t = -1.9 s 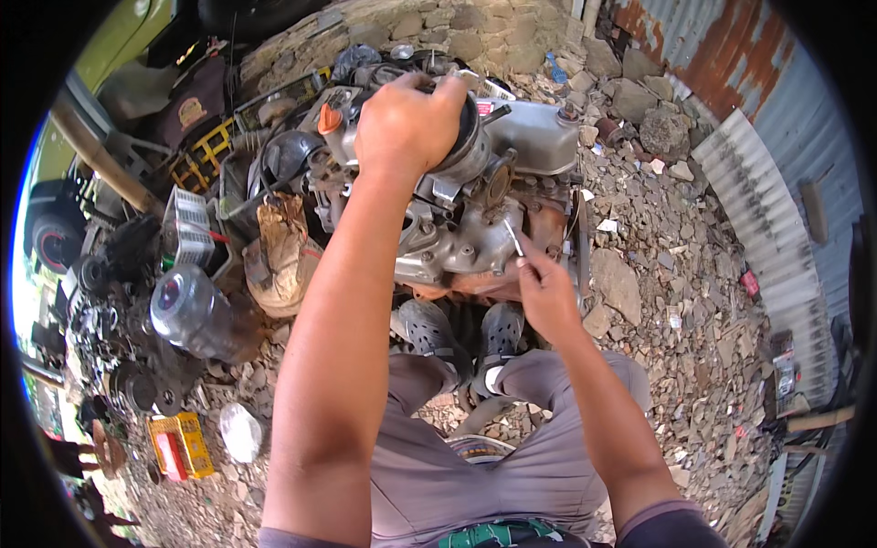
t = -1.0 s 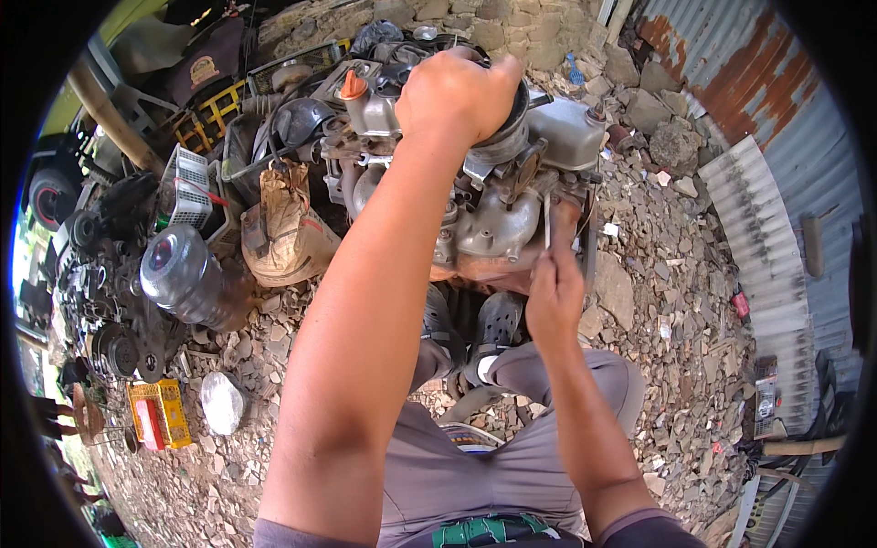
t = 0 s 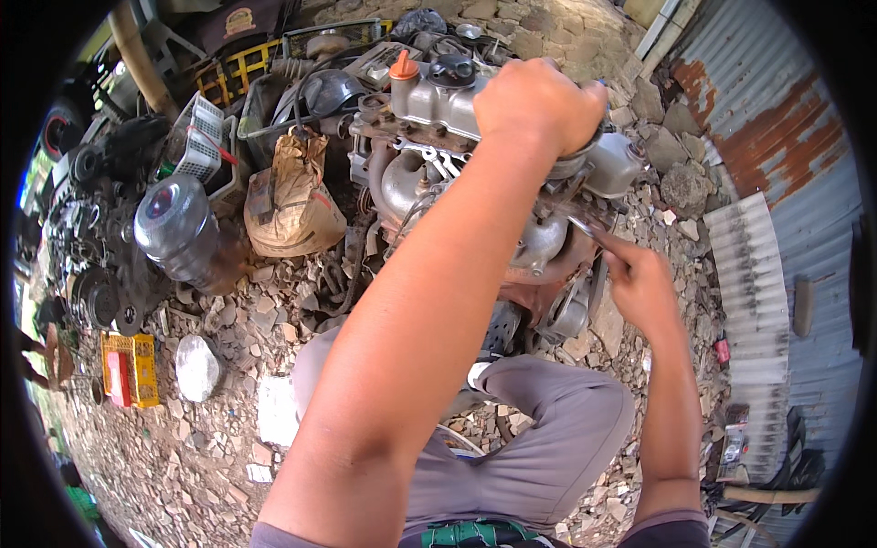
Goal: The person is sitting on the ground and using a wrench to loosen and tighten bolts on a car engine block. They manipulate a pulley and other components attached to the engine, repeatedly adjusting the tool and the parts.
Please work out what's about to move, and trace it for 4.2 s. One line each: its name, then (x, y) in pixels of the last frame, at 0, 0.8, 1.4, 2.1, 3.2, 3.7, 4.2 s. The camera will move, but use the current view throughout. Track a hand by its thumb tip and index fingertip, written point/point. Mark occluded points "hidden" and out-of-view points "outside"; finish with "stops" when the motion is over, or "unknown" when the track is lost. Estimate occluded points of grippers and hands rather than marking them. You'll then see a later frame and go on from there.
power steering pump with reservoir and pulley: (565, 159) (555, 155) (555, 151) stops
small metal-handled wire brush: (592, 233) (582, 252) (571, 232) (569, 248) (575, 237) (562, 233) (551, 238)
left hand: (590, 93)/(550, 86) (584, 85)/(539, 76) (571, 80)/(532, 69) (569, 75)/(525, 64) (564, 74)/(523, 64) stops
right hand: (620, 259)/(605, 235) (592, 275)/(584, 243) (571, 250)/(573, 223) (569, 260)/(569, 232) (567, 256)/(570, 226) (558, 248)/(561, 218) (554, 266)/(560, 233)

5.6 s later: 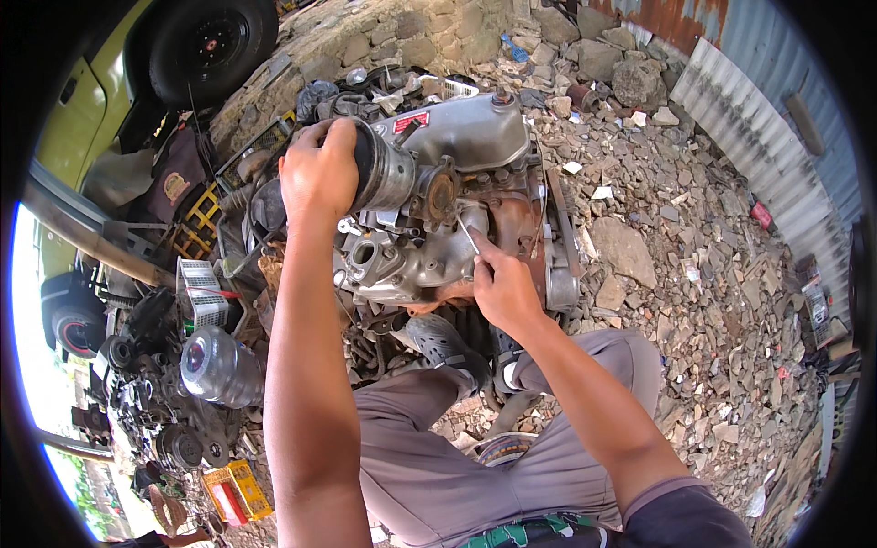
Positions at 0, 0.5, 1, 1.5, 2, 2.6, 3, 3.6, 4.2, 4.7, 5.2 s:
small metal-handled wire brush: (471, 241) (478, 245) (493, 205) (477, 230) (498, 253) (493, 199) (485, 203) (496, 219) (485, 241) (491, 235) (503, 216)
left hand: (343, 118)/(330, 123) (364, 206)/(327, 188) (401, 212)/(368, 186) (407, 209)/(361, 179) (407, 209)/(360, 179) (407, 208)/(362, 179) (405, 211)/(360, 180) (403, 211)/(361, 182) stops
right hand: (482, 250)/(474, 221) (483, 255)/(475, 220) (493, 239)/(484, 205) (488, 250)/(478, 215) (503, 262)/(492, 228) (500, 225)/(493, 188) (494, 227)/(484, 189) (503, 237)/(493, 209) (492, 251)/(482, 216) (498, 256)/(489, 223) (496, 247)/(494, 219)

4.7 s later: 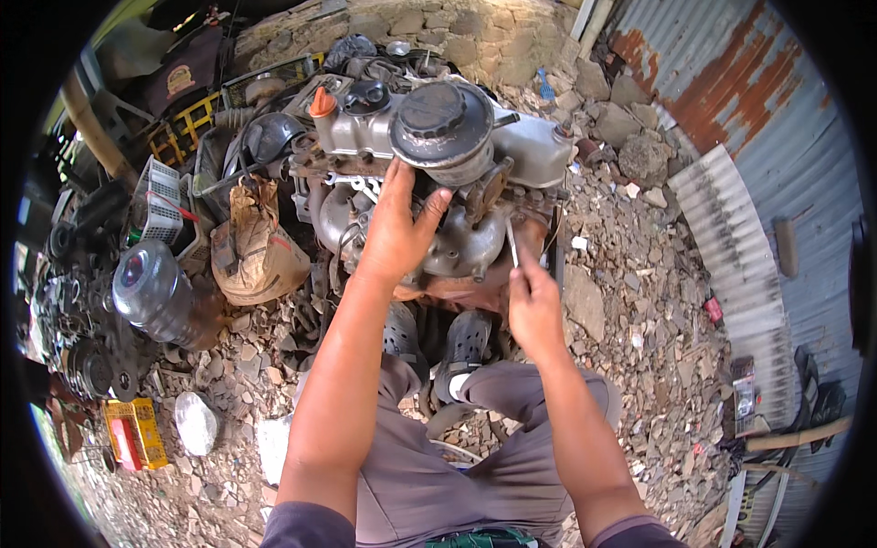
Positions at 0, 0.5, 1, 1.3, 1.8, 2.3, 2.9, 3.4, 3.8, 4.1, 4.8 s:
power steering pump with reservoir and pulley: (455, 148) (457, 155) (459, 151) (456, 150) (460, 149) (457, 151) (460, 147) (457, 171) (440, 204) (431, 211) (432, 208)
small metal-handled wire brush: (514, 251) (529, 238) (533, 207) (530, 241) (517, 243) (531, 307) (575, 350) (577, 346) (558, 328) (545, 300) (539, 208)
left hand: (448, 197)/(415, 156) (451, 197)/(414, 155) (451, 195)/(417, 156) (449, 196)/(420, 151) (448, 195)/(419, 152) (472, 196)/(385, 131) (483, 153)/(398, 96) (475, 185)/(398, 116) (432, 262)/(364, 169) (422, 275)/(361, 182) (439, 267)/(365, 183)
right hand: (515, 271)/(515, 239) (514, 263)/(517, 237) (529, 236)/(530, 201) (525, 266)/(526, 231) (506, 278)/(508, 238) (531, 332)/(533, 297) (574, 367)/(577, 333) (575, 364)/(576, 337) (559, 352)/(560, 322) (549, 323)/(549, 294) (554, 242)/(543, 206)

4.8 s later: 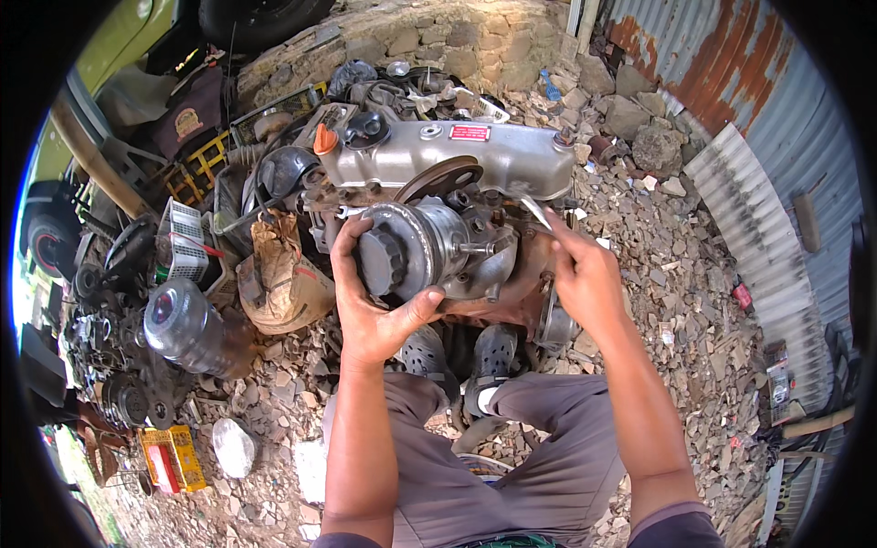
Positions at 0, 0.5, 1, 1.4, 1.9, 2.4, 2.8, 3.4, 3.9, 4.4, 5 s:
small metal-handled wire brush: (543, 221) (533, 221) (536, 221) (558, 229) (534, 219) (524, 254) (519, 280) (462, 303) (487, 304) (512, 283) (464, 321)
left hand: (441, 297)/(365, 221) (437, 299)/(359, 221) (439, 299)/(361, 221) (440, 299)/(367, 223) (436, 295)/(362, 220) (439, 296)/(364, 218) (396, 272)/(360, 212) (396, 270)/(353, 211) (395, 271)/(347, 212) (401, 268)/(347, 209) (402, 273)/(355, 210)
right hand: (561, 253)/(547, 218) (556, 259)/(541, 225) (561, 259)/(545, 227) (568, 270)/(555, 238) (552, 263)/(540, 222) (548, 288)/(538, 251) (521, 309)/(527, 256) (472, 349)/(481, 295) (487, 335)/(492, 286) (509, 328)/(518, 277) (473, 344)/(482, 302)

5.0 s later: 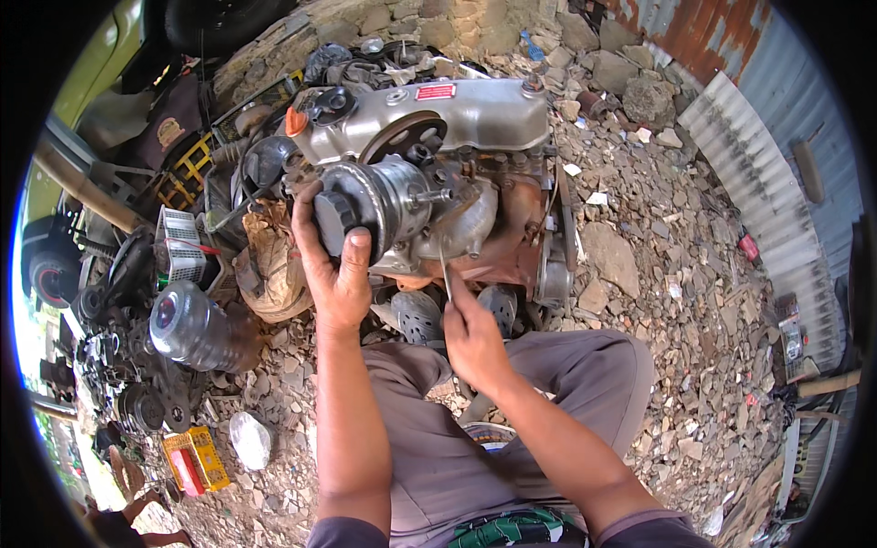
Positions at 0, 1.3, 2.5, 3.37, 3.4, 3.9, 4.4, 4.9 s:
power steering pump with reservoir and pulley: (392, 197) (398, 208) (430, 206) (439, 219) (439, 219) (435, 216) (436, 212) (441, 219)
small metal-handled wire brush: (447, 281) (484, 182) (502, 167) (514, 174) (513, 173) (491, 189) (487, 186) (552, 167)
left hand: (360, 231)/(316, 179) (357, 232)/(333, 209) (388, 225)/(371, 214) (452, 268)/(373, 242) (446, 267)/(373, 241) (422, 256)/(372, 237) (420, 253)/(372, 235) (422, 260)/(386, 246)
right hand: (458, 303)/(464, 259) (465, 192)/(466, 195) (491, 182)/(503, 178) (500, 186)/(509, 167) (502, 186)/(510, 165) (527, 214)/(506, 190) (537, 209)/(509, 180) (574, 196)/(559, 153)

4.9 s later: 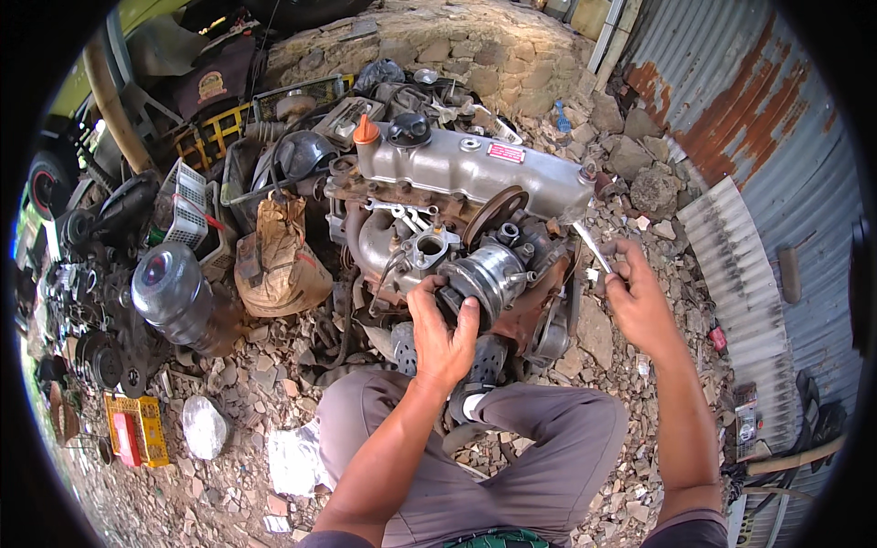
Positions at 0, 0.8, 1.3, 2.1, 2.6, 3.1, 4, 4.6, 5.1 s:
small metal-handled wire brush: (595, 251) (563, 207) (546, 193) (581, 198) (543, 236) (596, 166) (556, 201) (552, 199) (566, 170)
right hand: (606, 278)/(602, 241) (558, 199)/(559, 206) (531, 202)/(535, 190) (561, 198)/(565, 191) (533, 254)/(538, 245) (582, 165)/(578, 176) (543, 198)/(548, 200) (537, 200)/(544, 196) (535, 165)/(539, 169)

